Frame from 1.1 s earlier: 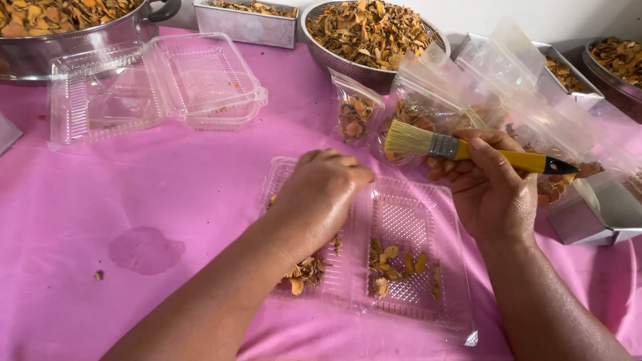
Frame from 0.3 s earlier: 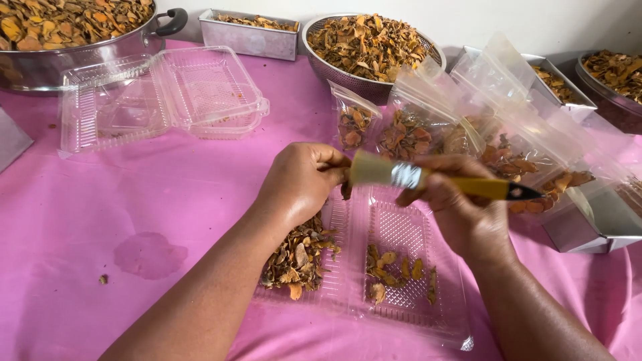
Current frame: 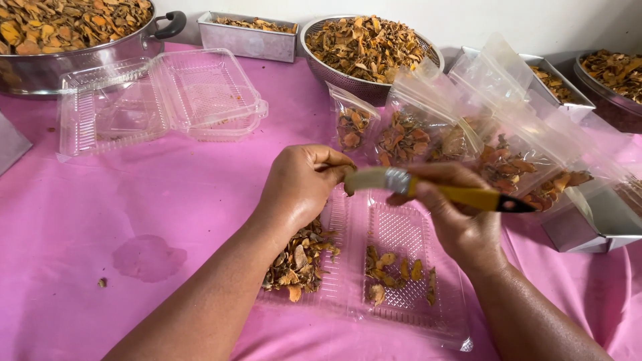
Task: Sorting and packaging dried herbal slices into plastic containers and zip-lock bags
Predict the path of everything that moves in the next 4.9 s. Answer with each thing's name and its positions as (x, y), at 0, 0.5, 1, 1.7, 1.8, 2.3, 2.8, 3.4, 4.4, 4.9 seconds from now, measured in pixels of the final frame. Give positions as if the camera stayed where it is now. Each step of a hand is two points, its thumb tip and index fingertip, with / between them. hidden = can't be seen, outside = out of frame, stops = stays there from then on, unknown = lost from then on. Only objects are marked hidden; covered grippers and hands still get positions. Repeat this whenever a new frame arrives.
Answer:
yellow-handled paintbrush: (437, 191) (455, 177) (472, 170) (466, 173) (466, 173) (464, 174) (423, 208) (443, 186) (469, 171) (428, 192)
long brown dried herbal slice: (348, 187) (365, 173) (387, 226) (416, 293) stops
pale oval dried herbal slice: hidden hidden hidden hidden hidden hidden (341, 179) (356, 171) (401, 288) (401, 288)
left hand: (345, 173)/(354, 165) (364, 163)/(365, 154) (379, 246)/(414, 233) (289, 241)/(302, 255) (287, 235)/(306, 241) (299, 204)/(328, 196) (334, 168)/(337, 147) (355, 176)/(361, 145) (289, 220)/(304, 235) (335, 187)/(343, 187)
right hand: (406, 181)/(399, 165) (438, 167)/(425, 157) (465, 166)/(453, 159) (451, 168)/(441, 161) (451, 168)/(441, 161) (448, 168)/(438, 161) (388, 204)/(383, 195) (434, 186)/(421, 180) (451, 165)/(444, 163) (408, 193)/(397, 185)

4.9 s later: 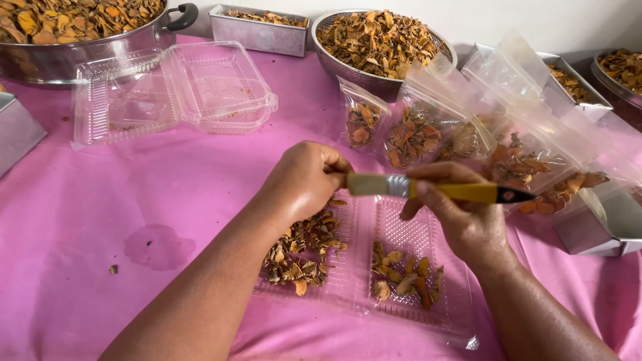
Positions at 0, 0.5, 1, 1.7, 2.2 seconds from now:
yellow-handled paintbrush: (437, 189) (485, 166) (487, 164) (434, 200) (495, 160)
small orange dried herbal slice: (346, 180) (380, 165) (422, 253) stops
small dark dried herbal slice: hidden hidden hidden (360, 172) (404, 245)
left hand: (343, 181)/(351, 182) (367, 174)/(377, 169) (346, 208)/(358, 196) (358, 168)/(363, 157) (405, 249)/(418, 237)
right hand: (417, 189)/(406, 181) (465, 166)/(463, 171) (465, 156)/(458, 154) (403, 198)/(397, 184) (475, 151)/(471, 147)

